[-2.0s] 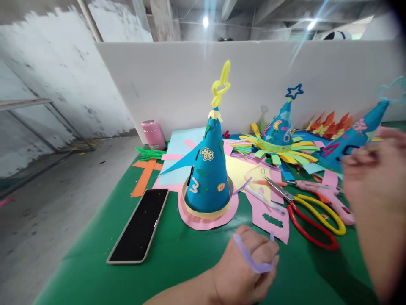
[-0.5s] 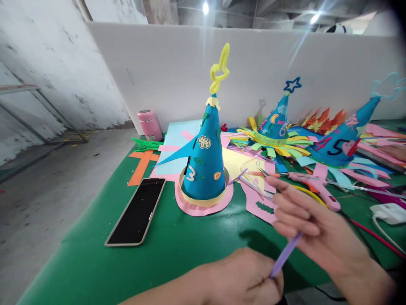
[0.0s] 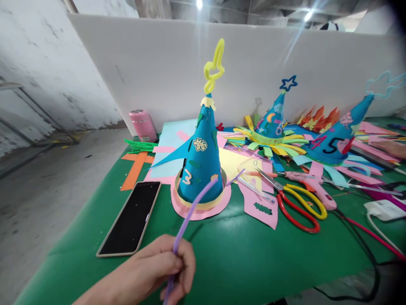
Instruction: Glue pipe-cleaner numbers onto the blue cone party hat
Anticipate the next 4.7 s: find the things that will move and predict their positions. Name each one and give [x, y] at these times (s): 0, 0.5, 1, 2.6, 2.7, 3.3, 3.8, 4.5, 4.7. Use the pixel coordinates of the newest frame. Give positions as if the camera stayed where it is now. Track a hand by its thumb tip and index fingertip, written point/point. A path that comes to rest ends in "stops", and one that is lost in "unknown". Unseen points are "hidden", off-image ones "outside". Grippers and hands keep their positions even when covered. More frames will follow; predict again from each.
long purple pipe cleaner: [183, 229] [230, 225] [222, 214] [228, 200] [230, 204] [224, 204] [228, 207] [220, 191] [223, 200]
left hand: [187, 266]/[187, 293] [228, 246]/[244, 259] [226, 223]/[235, 240] [247, 212]/[243, 224] [244, 207]/[249, 223] [235, 203]/[244, 215] [238, 209]/[244, 225] [218, 195]/[221, 206] [221, 201]/[225, 209]

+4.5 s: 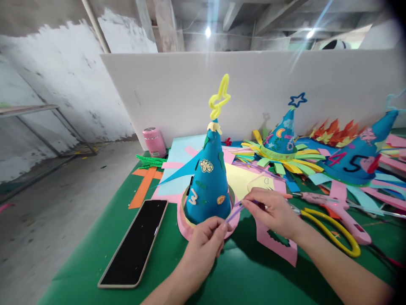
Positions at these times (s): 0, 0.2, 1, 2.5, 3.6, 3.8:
long purple pipe cleaner: [231, 216] [234, 227] [245, 219] [261, 262] [254, 227] [255, 235]
left hand: [229, 221]/[232, 234] [232, 228]/[236, 237] [219, 236]/[226, 234] [217, 279]/[230, 280] [223, 247]/[232, 249] [225, 228]/[231, 234]
right hand: [245, 205]/[244, 212] [243, 223]/[242, 233] [252, 236]/[256, 237] [279, 180]/[263, 170] [242, 199]/[236, 201] [245, 227]/[249, 241]

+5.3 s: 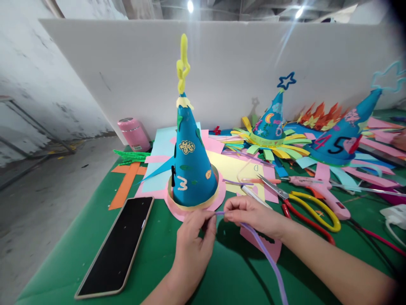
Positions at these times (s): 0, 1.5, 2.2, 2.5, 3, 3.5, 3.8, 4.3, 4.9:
long purple pipe cleaner: [255, 236] [251, 238] [224, 206] [218, 207] [225, 202] [224, 213] [225, 219] [227, 235] [228, 219]
left hand: [214, 220]/[218, 219] [213, 213]/[218, 224] [222, 228]/[223, 211] [216, 218]/[223, 215] [208, 213]/[210, 208] [204, 204]/[212, 211] [210, 208]/[216, 222] [213, 210]/[221, 224] [214, 211]/[220, 215]
right hand: [225, 217]/[230, 222] [225, 216]/[232, 222] [226, 218]/[231, 224] [223, 223]/[220, 224] [223, 222]/[217, 223] [225, 199]/[222, 211] [225, 202]/[220, 209] [224, 211]/[223, 221] [231, 199]/[228, 209]

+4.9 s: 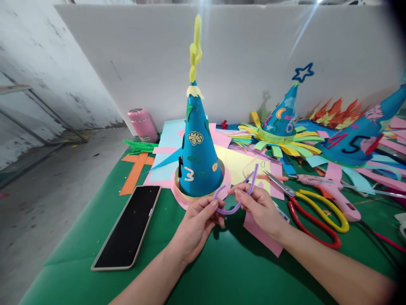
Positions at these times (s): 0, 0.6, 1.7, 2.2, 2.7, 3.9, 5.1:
long purple pipe cleaner: [233, 210] [237, 227] [213, 258] [216, 266] [215, 268] [229, 234] [237, 205]
left hand: [219, 202]/[225, 206] [221, 202]/[225, 208] [224, 204]/[227, 217] [230, 214]/[233, 229] [231, 214]/[233, 229] [206, 192]/[214, 196] [203, 192]/[210, 192]
right hand: [237, 192]/[233, 201] [229, 236]/[222, 231] [250, 181]/[243, 163] [274, 160]/[270, 174] unknown

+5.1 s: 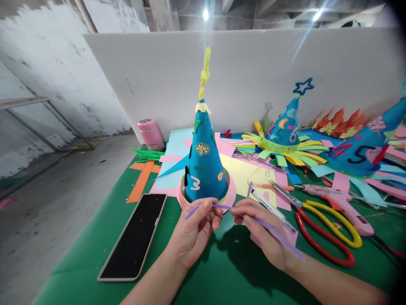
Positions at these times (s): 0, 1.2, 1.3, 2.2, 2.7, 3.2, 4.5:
long purple pipe cleaner: [244, 215] [241, 242] [240, 237] [237, 222] [237, 225] [243, 222] [254, 217]
left hand: [211, 201]/[218, 202] [244, 233]/[239, 256] [239, 226]/[238, 247] [225, 211]/[226, 220] [226, 213]/[226, 223] [224, 209]/[229, 213] [245, 228]/[243, 219]
right hand: [245, 218]/[232, 215] [236, 216]/[237, 221] [238, 211]/[240, 217] [241, 202]/[241, 218] [239, 207]/[250, 222] [250, 192]/[250, 208] [258, 186]/[257, 199]

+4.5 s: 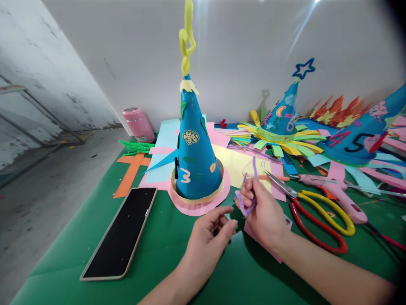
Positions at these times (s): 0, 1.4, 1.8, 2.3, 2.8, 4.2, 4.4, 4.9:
long purple pipe cleaner: [247, 210] [217, 222] [218, 221] [226, 205] [216, 230] [224, 206] [225, 205] [229, 202]
left hand: [237, 222]/[236, 212] [221, 211]/[227, 224] [224, 212]/[231, 227] [225, 212]/[227, 221] [227, 214]/[228, 224] [217, 203]/[216, 216] [217, 203]/[216, 216] [218, 205]/[219, 218]
right hand: [252, 178]/[250, 191] [233, 204]/[233, 214] [227, 211]/[227, 222] [236, 191]/[238, 200] [231, 210]/[225, 211] [223, 207]/[226, 217] [222, 206]/[225, 216] [226, 196]/[231, 207]

